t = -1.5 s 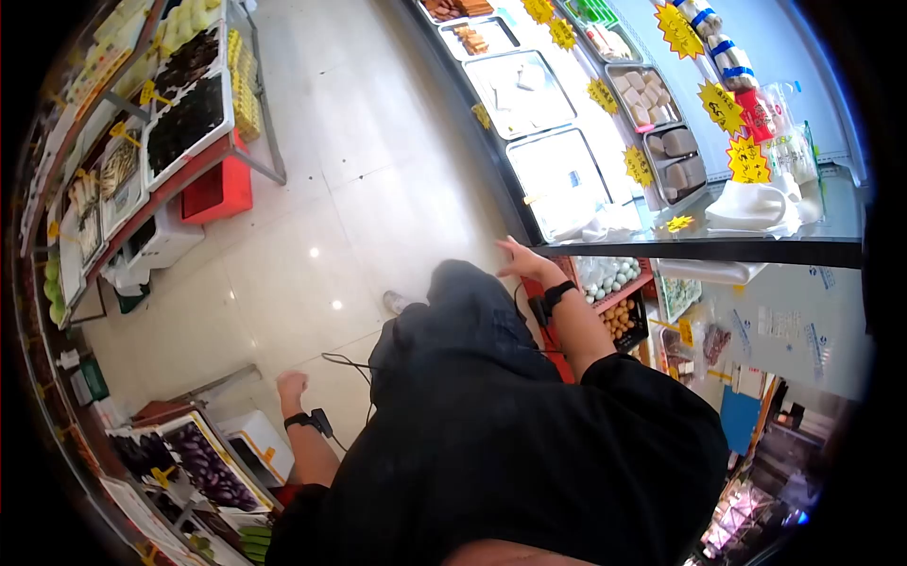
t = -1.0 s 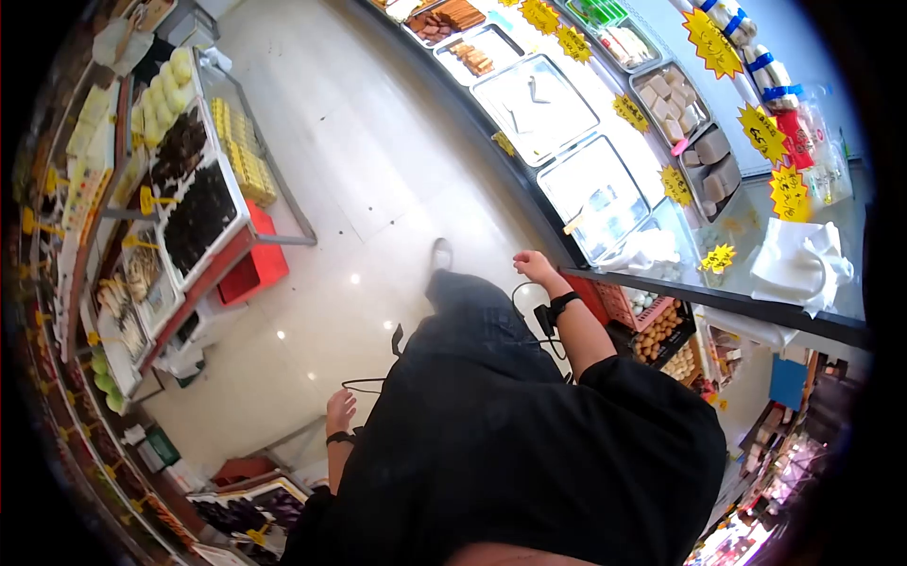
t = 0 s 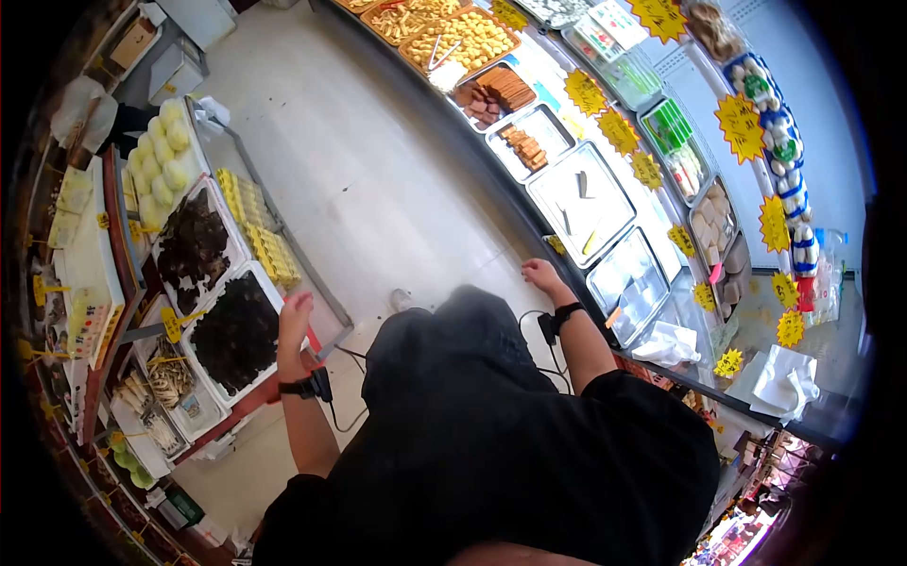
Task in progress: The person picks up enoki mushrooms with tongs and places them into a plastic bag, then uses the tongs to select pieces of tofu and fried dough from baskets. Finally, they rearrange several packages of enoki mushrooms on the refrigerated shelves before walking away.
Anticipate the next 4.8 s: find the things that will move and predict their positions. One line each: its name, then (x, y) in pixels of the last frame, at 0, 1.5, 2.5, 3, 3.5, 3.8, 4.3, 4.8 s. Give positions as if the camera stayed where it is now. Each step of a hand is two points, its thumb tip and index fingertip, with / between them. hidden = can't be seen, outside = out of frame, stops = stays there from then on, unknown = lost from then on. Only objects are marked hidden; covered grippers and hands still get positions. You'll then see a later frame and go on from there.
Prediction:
metal tongs with red handles: (442, 54) (444, 51) (458, 71) (435, 72) (440, 73) (440, 74) (439, 60) outside
bunch of white enoki mushrooms: (446, 75) (446, 75) (446, 75) (446, 75) (448, 76) (447, 73) (451, 55) outside
left hand: (309, 300)/(310, 293) (299, 43)/(302, 44) (326, 33)/(329, 35) (341, 30)/(344, 32) (340, 33)/(343, 35) (339, 34)/(343, 37) (347, 15)/(351, 17) outside
right hand: (523, 270)/(522, 268) (430, 61)/(445, 62) (442, 74)/(460, 83) (419, 73)/(433, 87) (425, 76)/(428, 88) (430, 79)/(425, 87) (429, 65)/(424, 70) outside

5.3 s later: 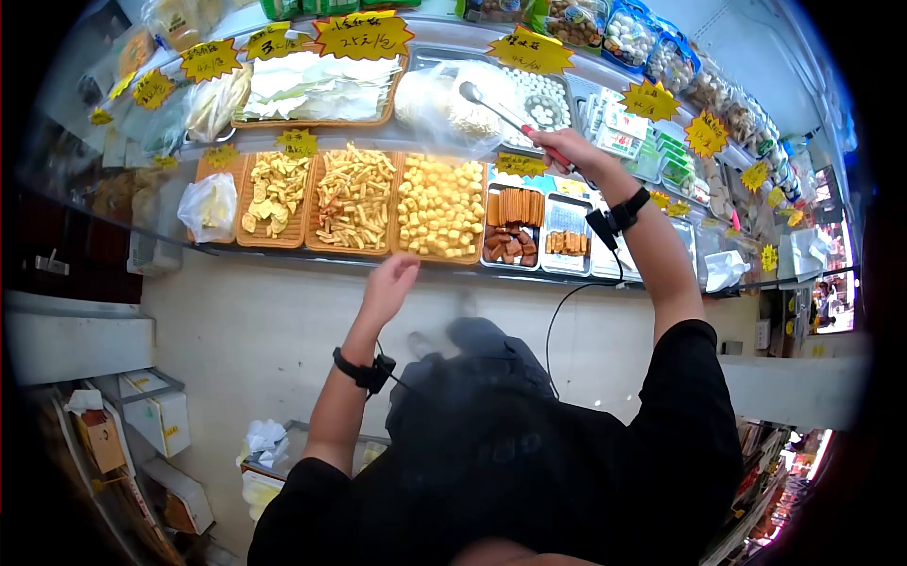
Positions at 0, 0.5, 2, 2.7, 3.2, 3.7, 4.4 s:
metal tongs with red handles: (513, 122) (491, 98) (478, 107) (497, 92) (499, 185) (436, 275) (495, 297)
bunch of white enoki mushrooms: (475, 108) (458, 97) stops
left hand: (415, 269)/(417, 261) (435, 137)/(404, 130) (427, 112)/(427, 112) (429, 130)/(434, 129) (313, 235)/(318, 236) (304, 347)/(303, 343) (339, 320)/(339, 316)
right hand: (531, 133)/(542, 158) (505, 98)/(523, 117) (479, 116)/(489, 132) (534, 110)/(521, 125) (547, 204)/(518, 212) (452, 291)/(464, 288) (501, 318)/(506, 323)

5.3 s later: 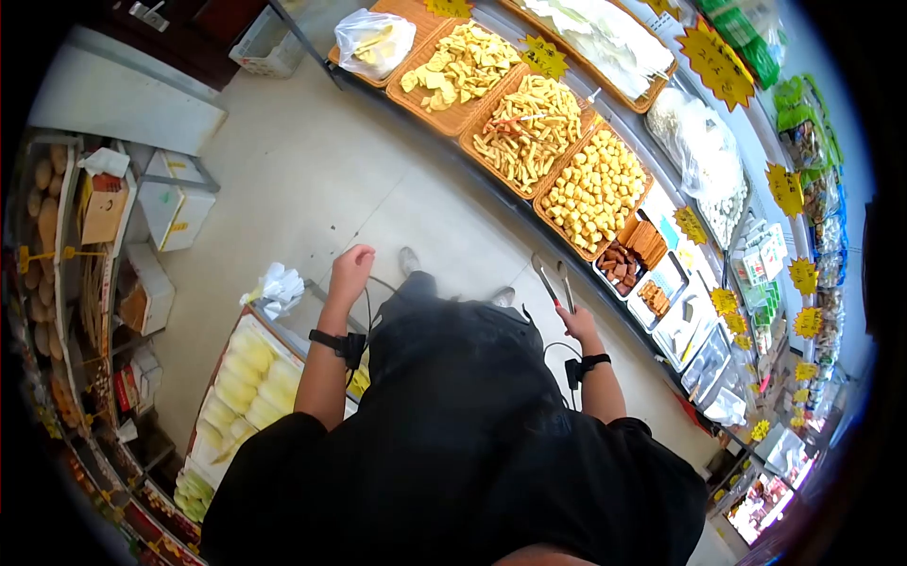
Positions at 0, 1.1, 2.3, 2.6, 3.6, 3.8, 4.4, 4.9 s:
metal tongs with red handles: (558, 290) (437, 71) (416, 70) (416, 87) (424, 83) (420, 85) (426, 75) (427, 74)
left hand: (369, 255)/(371, 253) (295, 136)/(300, 137) (304, 116)/(308, 118) (302, 116)/(306, 118) (312, 111)/(315, 112) stops
right hand: (558, 308)/(569, 320) (431, 77)/(440, 87) (411, 79)/(415, 84) (412, 94)/(415, 98) (419, 94)/(437, 85) (415, 97)/(433, 87) (427, 89)/(440, 82) (425, 87)/(436, 80)

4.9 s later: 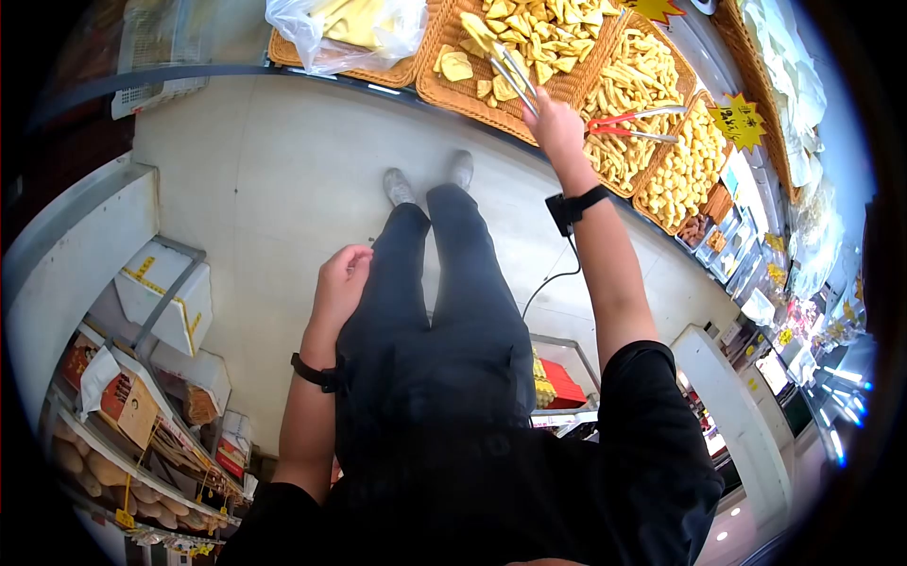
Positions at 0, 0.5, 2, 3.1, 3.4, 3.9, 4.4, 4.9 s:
metal tongs with red handles: (516, 78) (490, 121) (556, 151) (545, 98) (552, 100) (592, 27) (559, 55) (543, 58)
large square fried tofu slice: (478, 31) (469, 61) stops
rounded fried tofu piece: (503, 88) (503, 88) (531, 115) (510, 106) stops
left hand: (364, 258)/(369, 252) (371, 257)/(374, 250) (384, 244)/(387, 238) (387, 241)/(388, 235) (389, 239)/(390, 232) (387, 242)/(388, 236) (378, 240)/(379, 234) (376, 235)/(378, 228)
right hand: (525, 109)/(538, 91) (498, 160)/(518, 130) (558, 180)/(572, 163) (560, 120)/(564, 102) (567, 123)/(568, 106) (593, 48)/(603, 40) (563, 86)/(578, 68) (565, 89)/(567, 67)

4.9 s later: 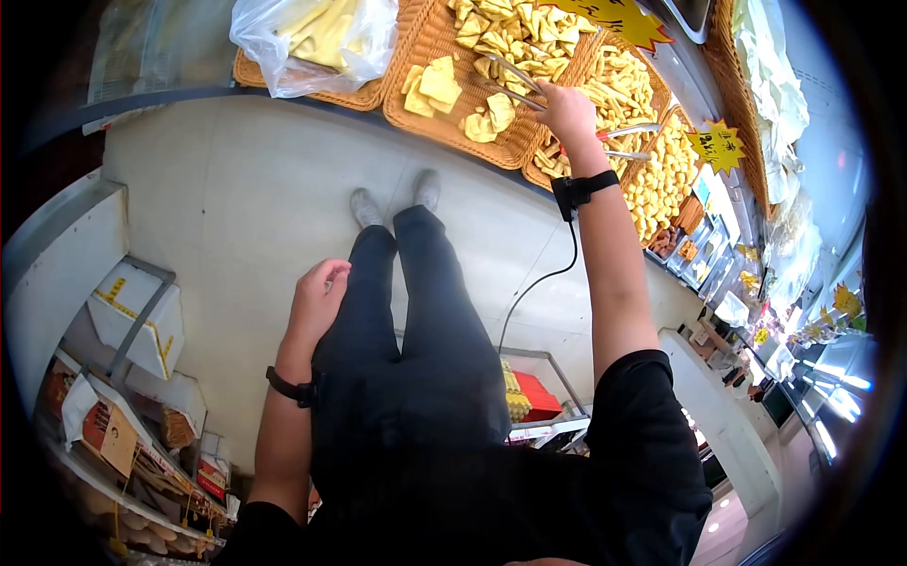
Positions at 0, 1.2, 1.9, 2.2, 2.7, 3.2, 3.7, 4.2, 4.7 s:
metal tongs with red handles: (516, 81) (516, 119) (526, 103) (514, 111) (511, 114) (559, 88) (502, 135) stops
left hand: (343, 273)/(345, 265) (338, 270)/(340, 263) (342, 267)/(344, 260) (347, 265)/(349, 258) (344, 268)/(346, 260) (354, 267)/(355, 260) (357, 269)/(358, 262) (354, 273)/(356, 267) (364, 271)/(365, 264)
right hand: (538, 113)/(541, 90) (545, 142)/(548, 124) (556, 123)/(549, 106) (542, 130)/(539, 110) (531, 130)/(532, 117) (581, 114)/(587, 100) (522, 157)/(531, 141) (532, 155)/(535, 138) (541, 153)/(543, 143)

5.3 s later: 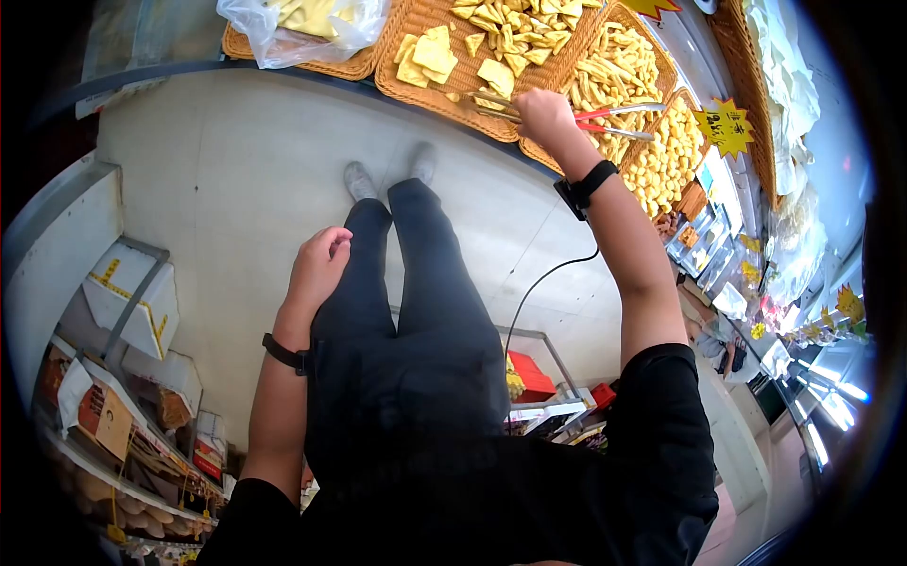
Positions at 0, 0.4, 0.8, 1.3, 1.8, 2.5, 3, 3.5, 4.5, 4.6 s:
metal tongs with red handles: (499, 106) (512, 94) (564, 57) (517, 90) (507, 83) (493, 69) (520, 76) (566, 80) (491, 57) (490, 57)
right hand: (530, 120)/(530, 117) (536, 118)/(535, 102) (583, 96)/(590, 76) (530, 118)/(542, 100) (512, 106)/(518, 102) (507, 104)/(518, 88) (522, 103)/(532, 89) (559, 116)/(583, 96) (516, 88)/(521, 73) (514, 86)/(518, 72)

